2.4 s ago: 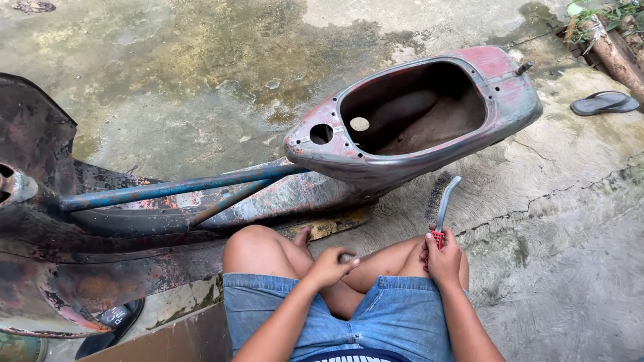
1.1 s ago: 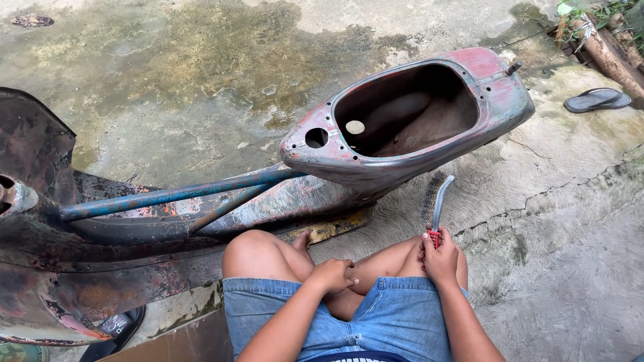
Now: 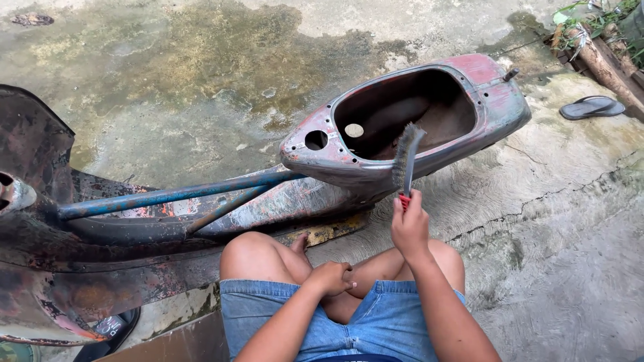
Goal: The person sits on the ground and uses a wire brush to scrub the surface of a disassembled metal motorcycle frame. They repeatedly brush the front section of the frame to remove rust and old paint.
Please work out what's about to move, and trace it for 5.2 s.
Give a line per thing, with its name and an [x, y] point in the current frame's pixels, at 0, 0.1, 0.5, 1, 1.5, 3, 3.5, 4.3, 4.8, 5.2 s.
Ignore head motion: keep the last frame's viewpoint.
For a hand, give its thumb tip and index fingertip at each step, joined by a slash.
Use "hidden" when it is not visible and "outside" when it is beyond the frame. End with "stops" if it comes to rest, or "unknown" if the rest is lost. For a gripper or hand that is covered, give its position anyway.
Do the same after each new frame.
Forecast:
wire brush with red handle: [406, 176] [386, 181] [370, 184] [360, 175] [336, 147] [340, 159] [338, 152] [344, 158] [341, 154] [343, 161]
left hand: [355, 285]/[349, 270] [354, 284]/[348, 270] [356, 284]/[351, 269] [355, 284]/[350, 270] [354, 284]/[350, 269] [359, 286]/[355, 270] [357, 286]/[354, 271] [251, 192]/[243, 188] [250, 187]/[246, 191] [250, 184]/[248, 187]
right hand: [398, 201]/[402, 197] [382, 206]/[386, 200] [371, 209]/[376, 201] [367, 205]/[371, 194] [354, 182]/[344, 152] [352, 199]/[343, 165] [349, 190]/[341, 157] [354, 199]/[348, 163] [352, 195]/[344, 161] [353, 199]/[346, 167]

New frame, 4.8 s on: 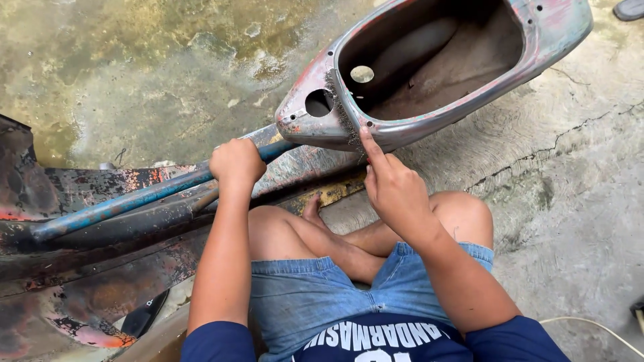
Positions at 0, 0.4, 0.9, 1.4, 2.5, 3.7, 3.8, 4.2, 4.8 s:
wire brush with red handle: [355, 121] [358, 129] [358, 113] [353, 121] [341, 118] [354, 134] [350, 127] [350, 125] [350, 121]
right hand: [372, 169]/[360, 130] [373, 174]/[362, 138] [373, 155]/[363, 115] [369, 164]/[358, 124] [363, 161]/[347, 120] [376, 184]/[360, 144] [373, 177]/[358, 138] [371, 176]/[356, 135] [371, 171]/[358, 129]

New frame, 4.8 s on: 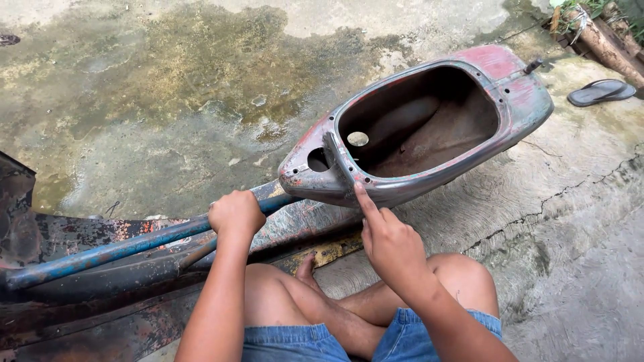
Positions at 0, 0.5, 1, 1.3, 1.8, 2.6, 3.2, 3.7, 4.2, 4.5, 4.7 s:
wire brush with red handle: [348, 177] [354, 181] [347, 174] [343, 159] [342, 154] [351, 181] [336, 165] [339, 150] [357, 173] [339, 136] [364, 180]
right hand: [369, 225]/[356, 184] [370, 232]/[365, 191] [366, 224]/[357, 183] [360, 205]/[353, 163] [361, 200]/[350, 163] [374, 227]/[359, 187] [355, 206]/[345, 171] [363, 189]/[349, 157] [377, 214]/[364, 178] [360, 176]/[347, 145] [386, 225]/[371, 188]

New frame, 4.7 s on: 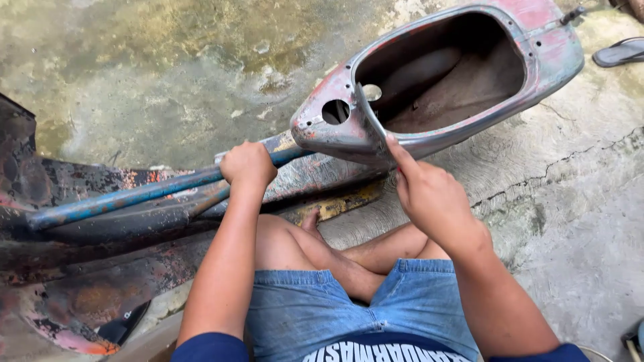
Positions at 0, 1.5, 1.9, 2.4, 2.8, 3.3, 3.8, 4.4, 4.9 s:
wire brush with red handle: [380, 132] [374, 172] [382, 161] [387, 154] [380, 131] [382, 140] [381, 144] [381, 151] [382, 153]
right hand: [400, 178]/[387, 141] [385, 208]/[381, 185] [384, 195]/[387, 170] [389, 189]/[393, 162] [383, 172]/[386, 142] [387, 179]/[391, 152] [387, 183]/[389, 154] [385, 192]/[394, 162] [384, 193]/[394, 162]

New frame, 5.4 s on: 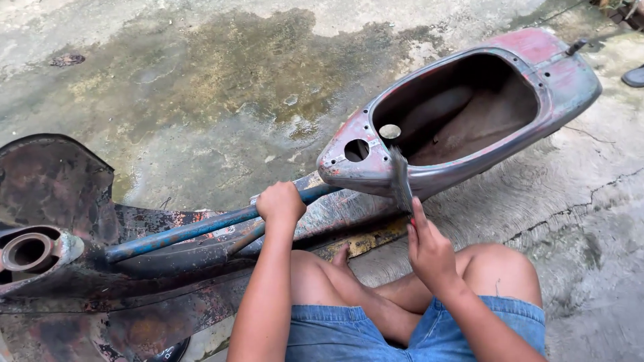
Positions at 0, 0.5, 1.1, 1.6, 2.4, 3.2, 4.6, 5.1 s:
wire brush with red handle: [404, 192] [404, 186] [405, 183] [391, 182] [399, 205] [403, 208] stops
right hand: [410, 225]/[411, 199] [409, 219]/[411, 192] [413, 218]/[413, 189] [401, 216]/[398, 186] [409, 239]/[408, 212] [412, 242]/[410, 216] [414, 240]/[413, 209] [415, 240]/[416, 207]

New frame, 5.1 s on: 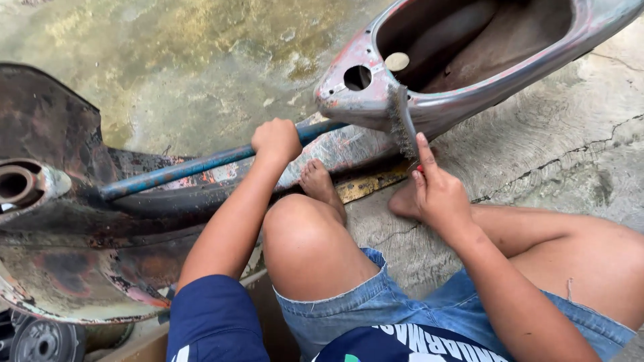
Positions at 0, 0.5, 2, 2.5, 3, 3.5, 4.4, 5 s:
wire brush with red handle: [406, 134] [393, 103] [397, 95] [388, 99] [394, 93] [390, 82] [377, 62] [367, 58]
left hand: [290, 145]/[285, 146] [293, 145]/[284, 143] [278, 90]/[266, 89] stops
right hand: [417, 173]/[420, 136] [403, 146]/[403, 109] [424, 145]/[406, 103] [413, 147]/[398, 110] [416, 146]/[403, 107] [409, 133]/[398, 96] [396, 107]/[387, 71] [394, 101]/[377, 69]

